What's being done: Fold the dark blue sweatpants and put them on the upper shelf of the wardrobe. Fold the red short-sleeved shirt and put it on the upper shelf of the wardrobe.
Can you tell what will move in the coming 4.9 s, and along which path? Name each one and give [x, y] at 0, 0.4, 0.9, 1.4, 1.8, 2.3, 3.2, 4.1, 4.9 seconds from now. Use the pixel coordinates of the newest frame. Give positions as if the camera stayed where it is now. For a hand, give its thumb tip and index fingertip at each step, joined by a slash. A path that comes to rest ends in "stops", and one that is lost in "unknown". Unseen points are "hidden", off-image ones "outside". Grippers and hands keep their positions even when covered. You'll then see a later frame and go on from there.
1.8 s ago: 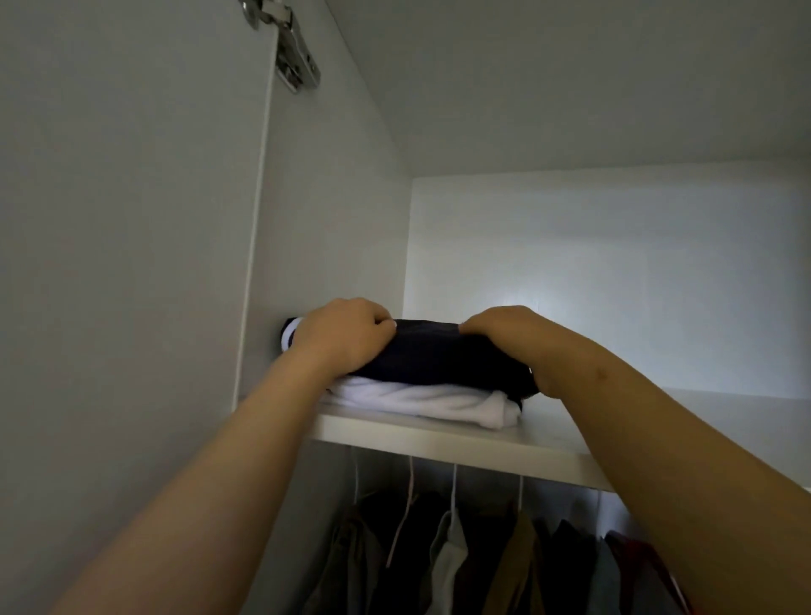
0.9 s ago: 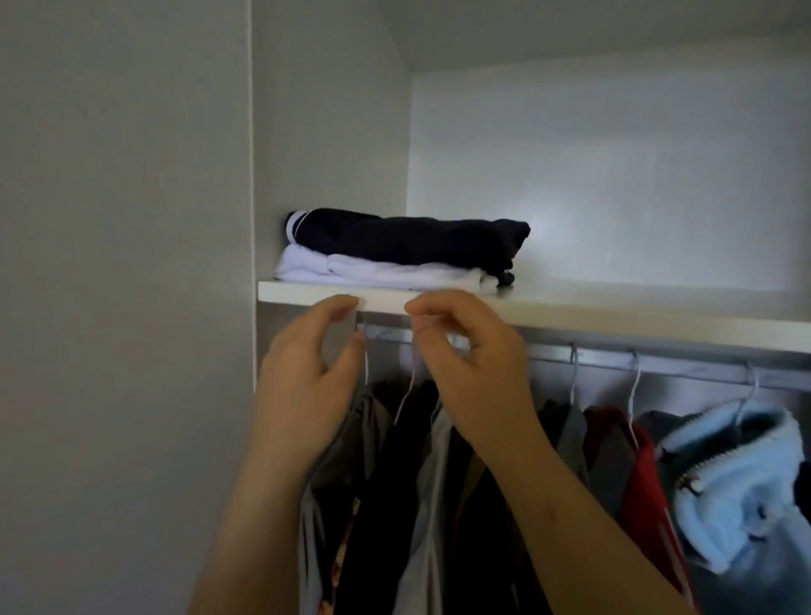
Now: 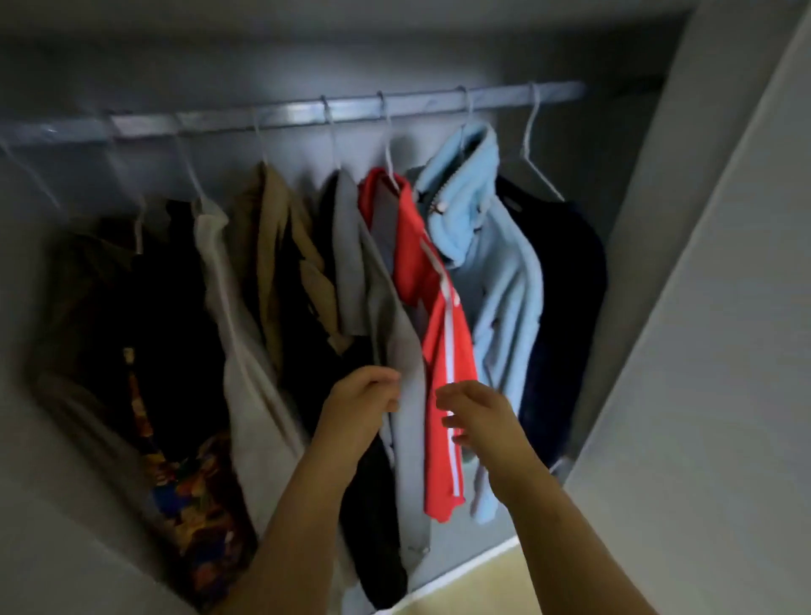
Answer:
left hand: [389, 383]/[403, 378] [769, 551]/[804, 572] unknown
right hand: [438, 398]/[433, 402] outside unknown

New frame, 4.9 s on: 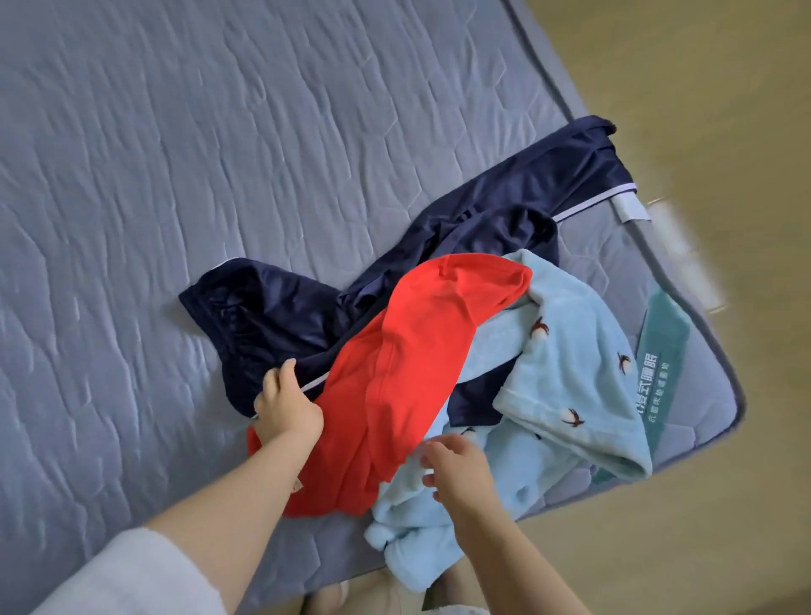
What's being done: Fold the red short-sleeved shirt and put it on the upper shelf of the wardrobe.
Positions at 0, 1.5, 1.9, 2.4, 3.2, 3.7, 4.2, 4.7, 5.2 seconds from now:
dark blue sweatpants with white stripes: [367, 292] outside [116, 463] [159, 460] outside outside outside hidden hidden
right hand: [429, 450]/[418, 452] outside outside outside outside outside unknown

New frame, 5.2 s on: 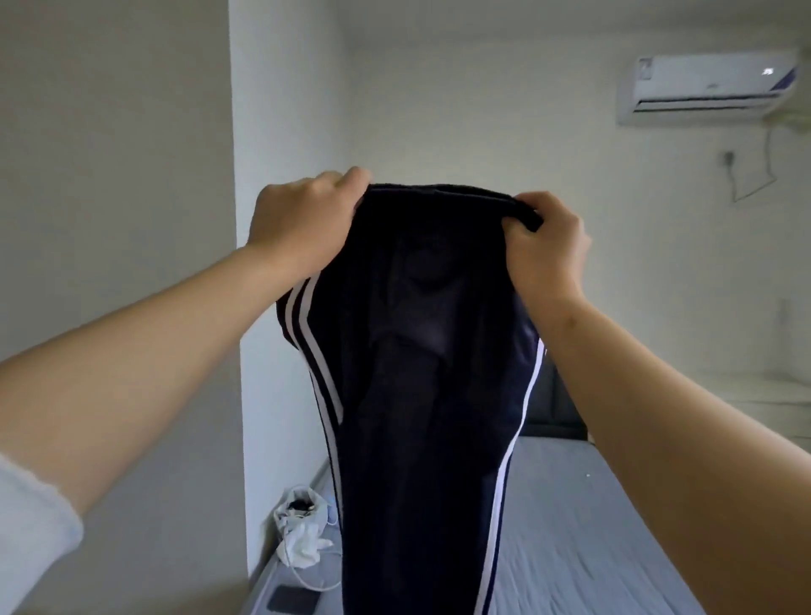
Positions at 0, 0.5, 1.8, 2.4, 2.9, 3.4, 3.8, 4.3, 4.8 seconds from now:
dark blue sweatpants with white stripes: [418, 406] [383, 538] outside outside outside [388, 609] [369, 494] [334, 503] [348, 513]
left hand: [338, 187]/[343, 182] [340, 411]/[341, 395] outside outside/[372, 601] [352, 551]/[351, 490] [358, 484]/[361, 451] [321, 314]/[315, 307] [297, 315]/[283, 307] [293, 338]/[306, 358]
right hand: [515, 217]/[505, 198] [474, 396]/[477, 370] outside outside [412, 557]/[438, 544] [417, 473]/[418, 465] [413, 310]/[411, 327] [352, 358]/[351, 364] [413, 340]/[386, 349]

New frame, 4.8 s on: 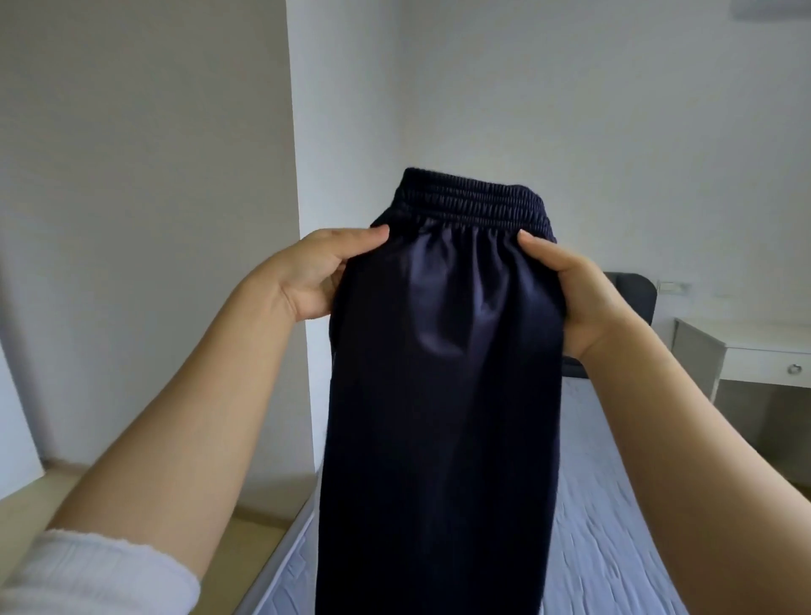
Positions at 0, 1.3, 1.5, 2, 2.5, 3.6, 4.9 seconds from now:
dark blue sweatpants with white stripes: [444, 399] [449, 488] [454, 599] outside outside outside outside
left hand: [390, 237]/[402, 257] [375, 401]/[386, 407] [383, 511]/[389, 511] outside/[401, 614] outside outside outside
right hand: [513, 240]/[483, 250] [500, 404]/[493, 413] [498, 514]/[493, 522] outside outside outside outside

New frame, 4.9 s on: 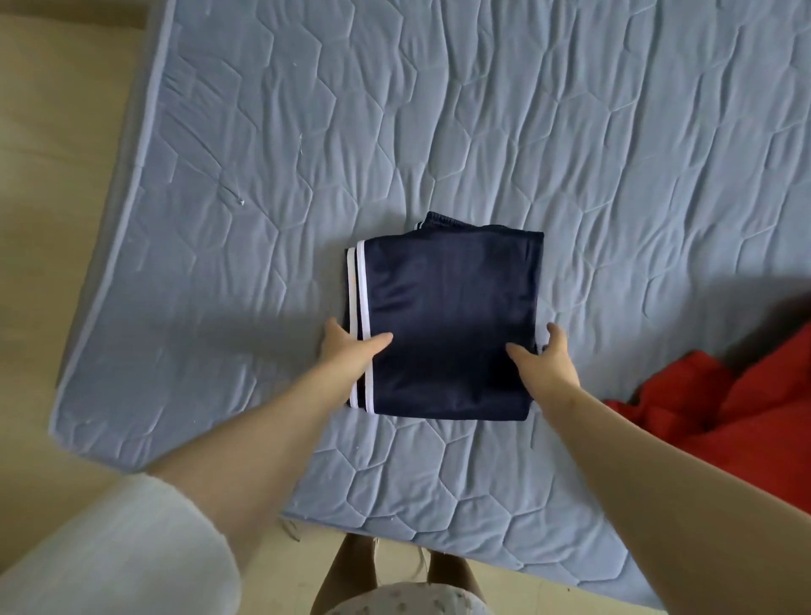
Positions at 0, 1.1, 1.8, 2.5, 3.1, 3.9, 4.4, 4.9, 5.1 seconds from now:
left hand: [390, 334]/[339, 318] [385, 305]/[387, 306] unknown
right hand: [509, 342]/[547, 319] [466, 333]/[468, 337] unknown

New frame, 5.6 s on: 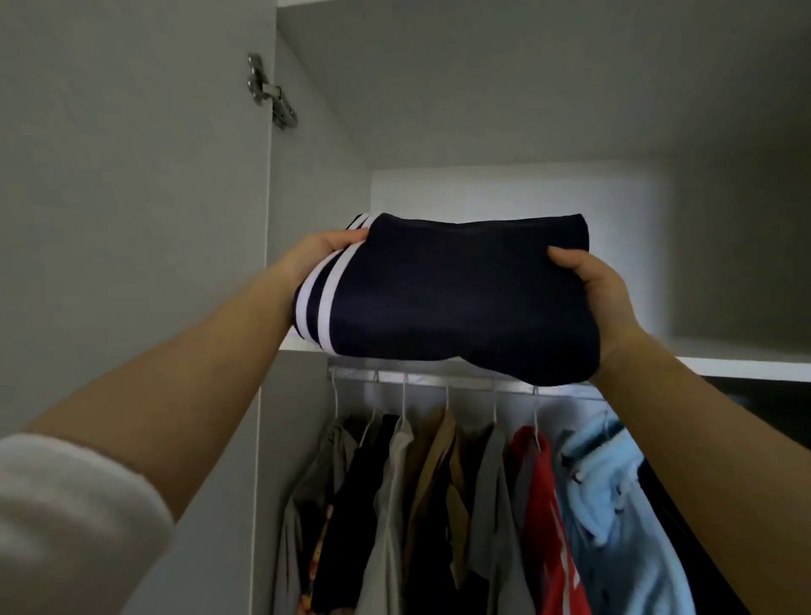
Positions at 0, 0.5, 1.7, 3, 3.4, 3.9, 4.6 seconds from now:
dark blue sweatpants with white stripes: [446, 295] [380, 261] [373, 285] [365, 280] [365, 280] hidden hidden
left hand: [368, 237]/[388, 250] [343, 234]/[330, 235] [337, 261]/[326, 276] [504, 352]/[520, 346] [719, 613]/outside unknown
right hand: [541, 254]/[519, 255] [422, 239]/[411, 244] [403, 278]/[402, 279] [571, 357]/[563, 353] outside unknown

